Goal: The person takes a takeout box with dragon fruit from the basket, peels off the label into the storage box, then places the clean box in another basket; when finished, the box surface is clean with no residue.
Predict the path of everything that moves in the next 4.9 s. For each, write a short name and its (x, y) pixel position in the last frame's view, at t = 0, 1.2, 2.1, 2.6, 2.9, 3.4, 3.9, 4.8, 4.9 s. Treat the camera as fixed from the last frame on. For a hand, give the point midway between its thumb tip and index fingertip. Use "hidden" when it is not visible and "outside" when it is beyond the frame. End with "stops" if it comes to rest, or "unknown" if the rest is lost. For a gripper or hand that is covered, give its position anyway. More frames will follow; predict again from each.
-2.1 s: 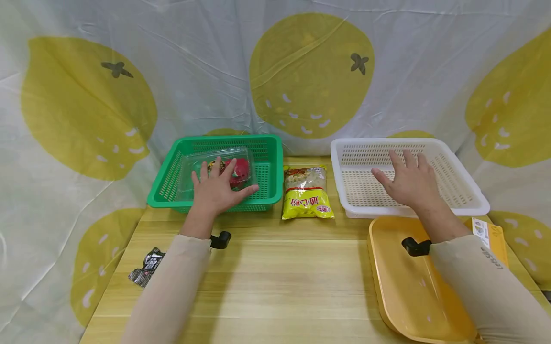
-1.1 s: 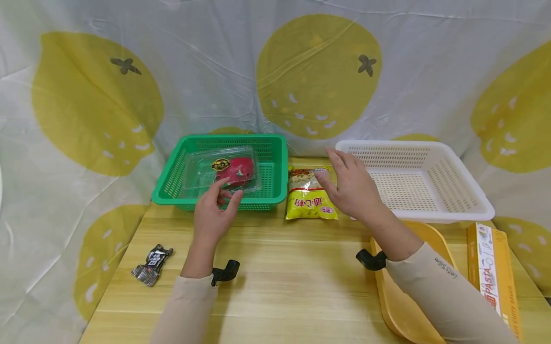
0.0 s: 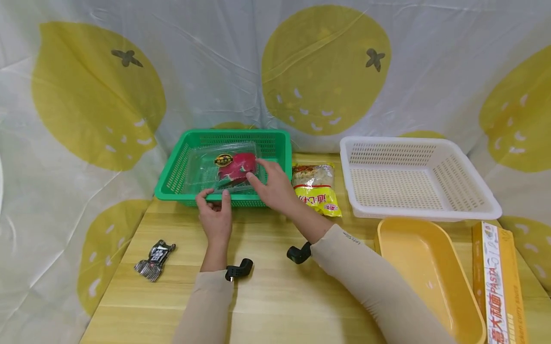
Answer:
clear takeout box with dragon fruit: (223, 165) (223, 165) (224, 165) (233, 157) (241, 150) (261, 149) (284, 170) (303, 228) (305, 235)
black and gold label sticker: (223, 160) (223, 160) (223, 160) (233, 148) (241, 137) (262, 137) (291, 159) (310, 218) (312, 226)
right hand: (246, 166) (244, 159) (239, 162) (253, 149) (266, 140) (292, 147) (321, 176) (347, 232) (350, 238)

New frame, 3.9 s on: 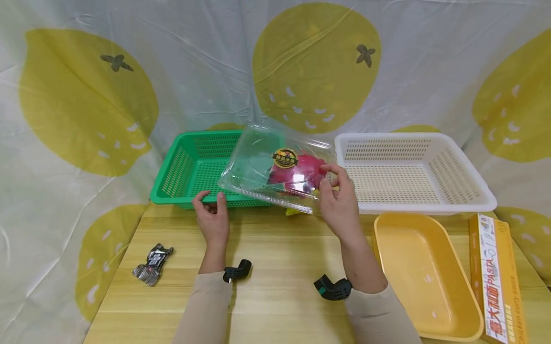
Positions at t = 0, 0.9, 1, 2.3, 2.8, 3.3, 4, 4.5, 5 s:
clear takeout box with dragon fruit: (279, 169) (300, 227) (302, 234) (305, 257) stops
black and gold label sticker: (285, 159) (307, 217) (309, 225) (308, 249) stops
left hand: (209, 193) (209, 193) (209, 194) (209, 194) (209, 193) (210, 193) (250, 211) (268, 231) (270, 232)
right hand: (317, 174) (345, 230) (347, 235) (341, 254) (338, 257) (347, 239) (315, 217) (300, 238) (299, 242)

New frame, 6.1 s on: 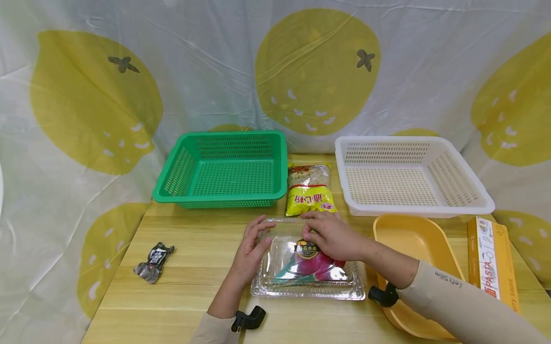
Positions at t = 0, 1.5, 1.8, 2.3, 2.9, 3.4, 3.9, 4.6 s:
black and gold label sticker: (307, 248) (309, 249) (309, 249) (309, 249) (311, 249) (312, 247) (313, 246) (312, 223)
right hand: (299, 240) (303, 239) (304, 239) (305, 239) (306, 237) (307, 237) (307, 235) (313, 218)

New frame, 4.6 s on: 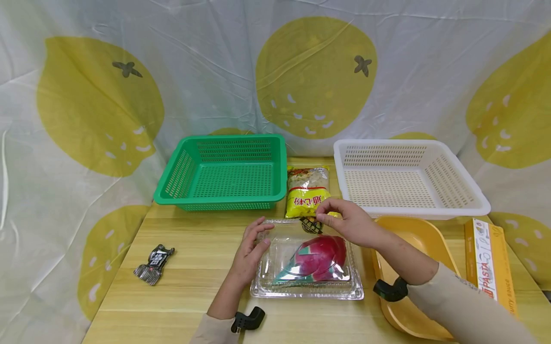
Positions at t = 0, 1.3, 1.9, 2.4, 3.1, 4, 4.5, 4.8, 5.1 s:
clear takeout box with dragon fruit: (307, 258) (306, 258) (307, 258) (306, 258) (307, 257) (310, 259) (304, 260) (304, 254) (310, 239)
black and gold label sticker: (312, 225) (412, 235) (413, 236) (418, 244) stops
left hand: (265, 233) (265, 233) (265, 233) (265, 233) (265, 233) (269, 233) (268, 232) (266, 225) (264, 207)
right hand: (312, 220) (412, 231) (415, 233) (420, 227) (425, 210) (422, 212) stops

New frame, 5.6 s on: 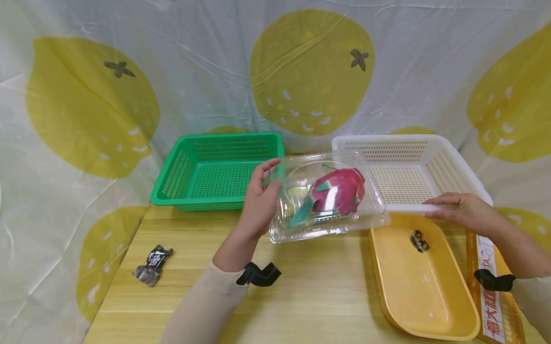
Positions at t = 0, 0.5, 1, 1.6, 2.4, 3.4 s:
clear takeout box with dragon fruit: (327, 195) (357, 173) (376, 166) (383, 174) (397, 177) (406, 179)
left hand: (275, 169) (312, 144) (340, 135) (367, 140) (370, 151) (365, 176)

